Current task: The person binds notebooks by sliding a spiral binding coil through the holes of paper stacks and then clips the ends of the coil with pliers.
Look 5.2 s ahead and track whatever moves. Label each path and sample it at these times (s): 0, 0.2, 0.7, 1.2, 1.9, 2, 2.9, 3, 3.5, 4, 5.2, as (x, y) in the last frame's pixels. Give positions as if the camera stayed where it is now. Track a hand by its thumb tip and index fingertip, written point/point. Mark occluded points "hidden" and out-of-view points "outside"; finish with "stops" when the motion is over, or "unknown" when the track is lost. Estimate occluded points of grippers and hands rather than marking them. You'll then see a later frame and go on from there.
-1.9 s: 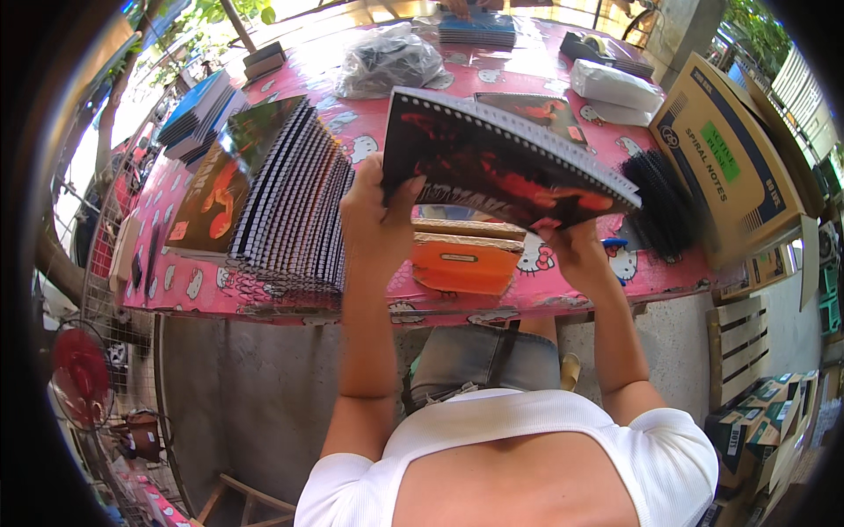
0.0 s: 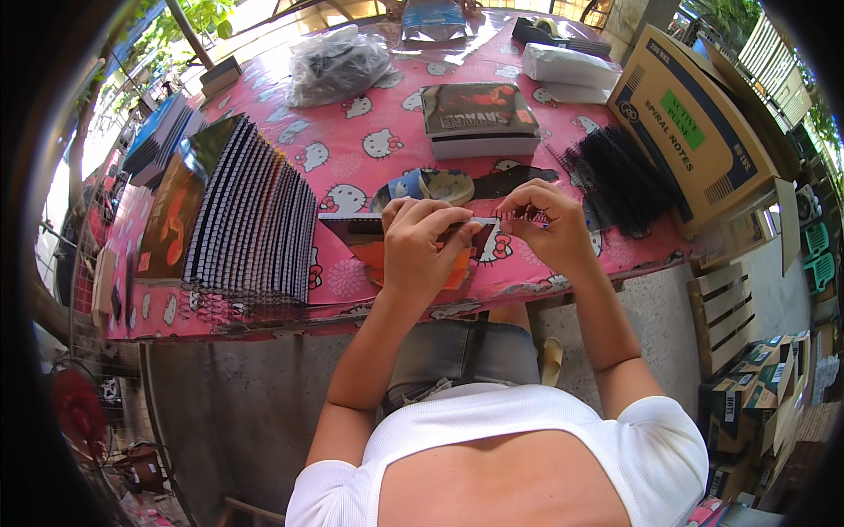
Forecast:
dark notebook with red artwork: (402, 233) (401, 231) (401, 235) (398, 233) (405, 235) (410, 233) (433, 235) (435, 224) (433, 223) (441, 217) (404, 230)
blue-strapped slipper: (429, 188) (429, 188) (429, 188) (429, 188) (416, 188) (408, 181) (499, 158) (431, 170) (443, 142) (450, 178) (454, 190)
blue-handled pliers: (546, 240) (546, 240) (546, 240) (546, 240) (546, 240) (546, 240) (546, 240) (546, 240) (546, 240) hidden (504, 306)
black spiral coil: (525, 215) (521, 210) (521, 217) (515, 213) (505, 223) (497, 216) (499, 209) (477, 203) (451, 200) (447, 194) (464, 234)
left hand: (476, 226)/(464, 212) (476, 223)/(465, 209) (469, 230)/(453, 213) (467, 226)/(453, 210) (472, 237)/(451, 212) (472, 226)/(444, 199) (411, 227)/(379, 202) (410, 223)/(378, 201) (385, 218)/(348, 200) (364, 215)/(347, 192) (449, 285)/(440, 274)
right hand: (504, 222)/(506, 205) (505, 218)/(505, 204) (495, 229)/(501, 202) (483, 218)/(489, 198) (459, 194)/(447, 171) (455, 203)/(445, 175) (476, 193)/(450, 160) (470, 191)/(441, 153) (441, 193)/(408, 164) (474, 186)/(474, 164) (508, 319)/(508, 284)

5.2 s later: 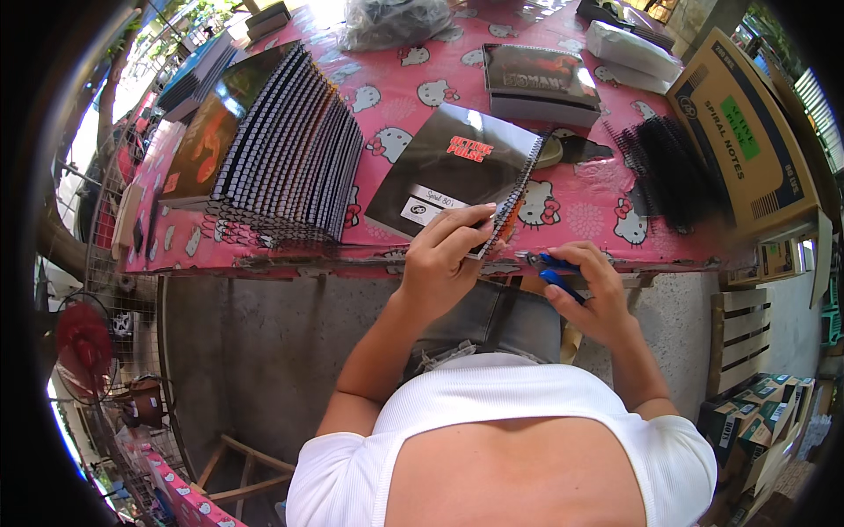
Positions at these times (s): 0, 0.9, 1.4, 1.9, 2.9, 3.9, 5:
dark notebook with red artwork: (455, 178) (410, 107) (229, 124) (216, 130) stops
dark notebook with red artwork: (541, 71) (541, 71) (541, 71) (554, 57) (460, 169) (454, 179) (441, 190)
blue-handled pliers: (553, 269) (586, 211) (583, 223) stops
black spiral coil: (516, 192) (421, 66) (270, 115) (241, 119) stops
black spiral coil: hidden hidden hidden hidden (627, 149) (572, 161) (550, 194)
left hand: (497, 240)/(491, 225) (344, 132)/(314, 130) (162, 160)/(161, 160) (130, 198)/(90, 197) (536, 177)/(534, 148) (532, 182)/(523, 161) (520, 193)/(512, 178)
right hand: (551, 286)/(557, 249) (575, 224)/(584, 203) (604, 76)/(614, 81) (603, 86)/(619, 82) (621, 138)/(627, 136) (549, 187)/(554, 177) (551, 178)/(544, 159)

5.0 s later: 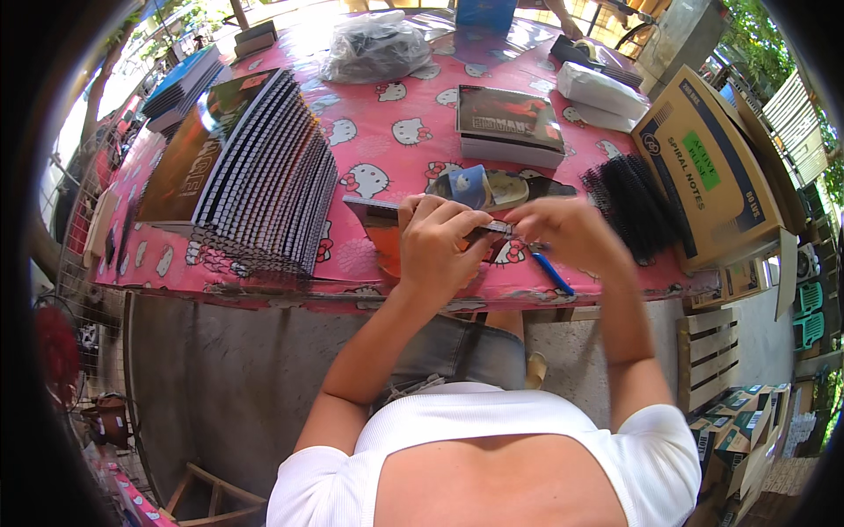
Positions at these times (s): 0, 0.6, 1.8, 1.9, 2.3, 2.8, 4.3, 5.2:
dark notebook with red artwork: (422, 228) (436, 222) (446, 222) (450, 214) (450, 215) (404, 224) (208, 134) (204, 135)
dark notebook with red artwork: (509, 116) (509, 116) (509, 116) (509, 116) (509, 116) (509, 116) (509, 116) (488, 138)
blue-strapped slipper: (480, 188) (514, 187) (484, 142) (425, 158) (507, 172) (517, 190) stops
blue-handled pliers: (547, 265) (547, 265) (547, 265) (547, 265) (547, 265) (534, 277) (557, 258) (557, 258)
black spiral coil: (521, 233) (536, 218) (462, 208) (457, 197) (460, 203) (467, 221) (242, 137) (231, 131)
left hand: (493, 232)/(486, 218) (494, 226)/(477, 206) (405, 200)/(373, 171) (399, 200)/(374, 170) (396, 188)/(388, 171) (467, 268)/(460, 251) (123, 176)/(152, 170) (415, 169)/(380, 132)
right hand: (523, 218)/(517, 199) (534, 209)/(524, 170) (464, 189)/(443, 155) (463, 189)/(437, 157) (523, 192)/(529, 166) (527, 283)/(533, 260) (271, 61)/(289, 43) (530, 185)/(532, 160)

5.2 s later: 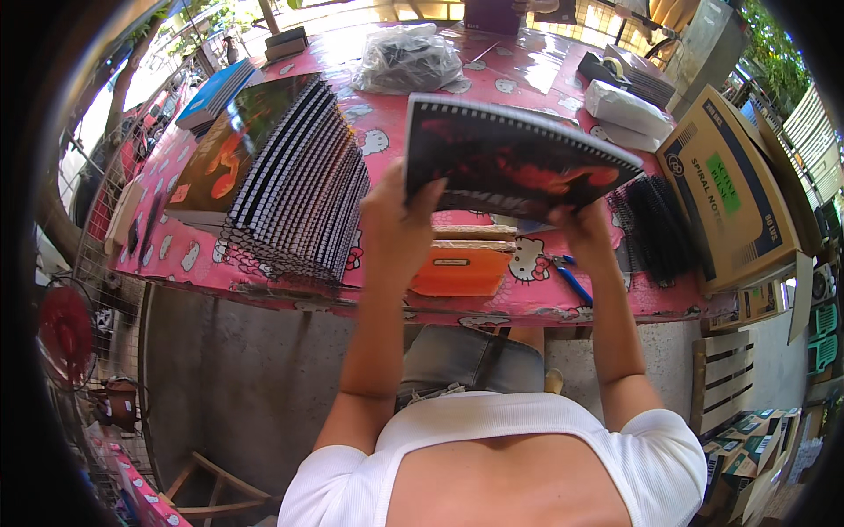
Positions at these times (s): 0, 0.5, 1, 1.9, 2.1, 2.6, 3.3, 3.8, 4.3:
dark notebook with red artwork: (514, 158) (446, 242) (444, 242) (447, 244) (446, 246) (446, 254) (446, 244) stops
black spiral coil: hidden hidden (581, 229) (553, 247) (559, 244) (543, 278) (549, 248) (556, 260) (544, 254)
left hand: (445, 187)/(411, 150) (512, 251)/(517, 208) (514, 247)/(509, 236) (522, 250)/(514, 234) (516, 258)/(513, 243) (500, 281)/(510, 270) (508, 252)/(498, 237) (507, 259)/(494, 241) (508, 255)/(486, 236)
right hand: (554, 205)/(556, 181) (555, 248)/(550, 233) (585, 230)/(578, 209) (549, 248)/(540, 234) (553, 250)/(543, 235) (541, 281)/(530, 272) (529, 258)/(536, 234) (549, 236)/(545, 223) (565, 233)/(561, 197)

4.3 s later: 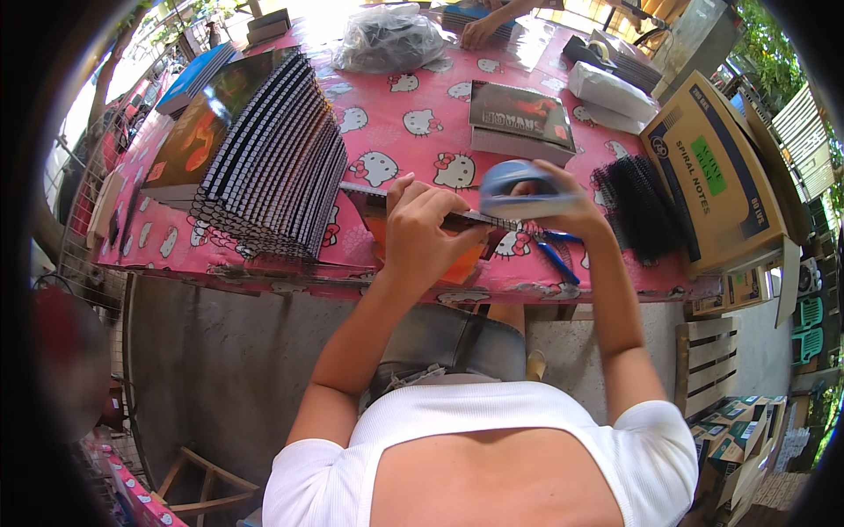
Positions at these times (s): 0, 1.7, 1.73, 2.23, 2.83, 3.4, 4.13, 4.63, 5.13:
dark notebook with red artwork: (422, 217) (461, 213) (458, 212) (404, 221) (400, 205) (210, 127) stops
dark notebook with red artwork: (521, 113) (521, 113) (521, 113) (521, 113) (521, 113) (521, 113) (478, 123) (422, 222) (413, 212)
blue-strapped slipper: (527, 191) (462, 172) (461, 175) (481, 179) stops
blue-handled pliers: (554, 250) (554, 250) (554, 250) (550, 247) (494, 279) (534, 254) stops
black spiral coil: (521, 227) (468, 195) (465, 196) (468, 218) (456, 203) (250, 118) (239, 118) stops
left hand: (484, 229)/(460, 209) (382, 184)/(373, 170) (385, 181)/(378, 170) (459, 267)/(457, 254) (421, 221)/(410, 231) (138, 160)/(136, 183) (383, 156)/(355, 125) (449, 196)/(442, 142) (484, 210)/(486, 194)
right hand: (543, 207)/(539, 172) (494, 189)/(494, 153) (499, 195)/(502, 156) (538, 259)/(552, 240) (509, 276)/(501, 262) (573, 121)/(583, 128) (534, 164)/(540, 150) (480, 255)/(479, 234) (593, 186)/(604, 184)

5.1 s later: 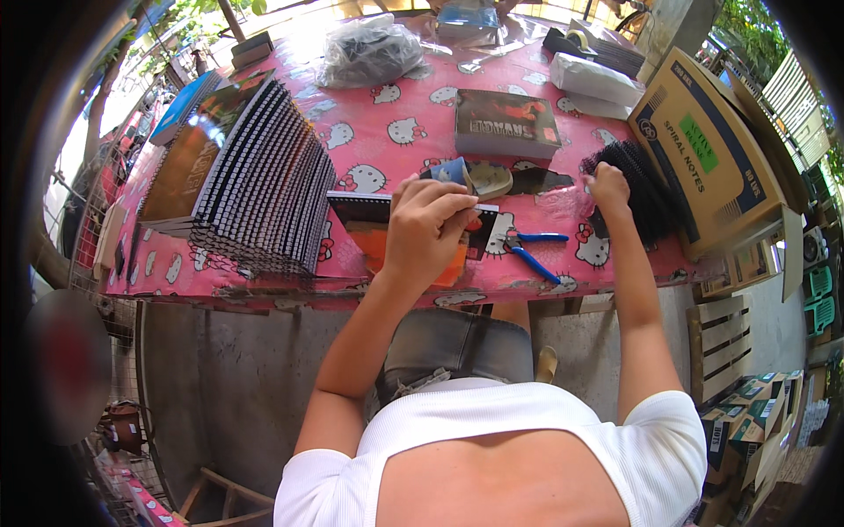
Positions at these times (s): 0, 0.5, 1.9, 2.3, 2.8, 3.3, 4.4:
dark notebook with red artwork: (409, 217) (410, 221) (405, 228) (421, 223) (426, 222) (436, 219) (427, 195)
blue-strapped slipper: (467, 178) (467, 178) (467, 178) (468, 160) (512, 163) (493, 138) hidden
black spiral coil: (591, 188) (525, 216) (502, 225) (514, 217) (504, 212) (474, 202) (409, 180)
left hand: (473, 210)/(473, 194) (482, 219)/(472, 206) (473, 231)/(462, 215) (470, 221)/(446, 204) (468, 220)/(432, 172) (415, 207)/(373, 188) (363, 188)/(335, 186)
right hand: (590, 177)/(601, 174) (522, 223)/(515, 205) (492, 222)/(491, 211) (492, 184)/(496, 156) (514, 196)/(498, 165) (474, 187)/(446, 158) (519, 254)/(528, 218)

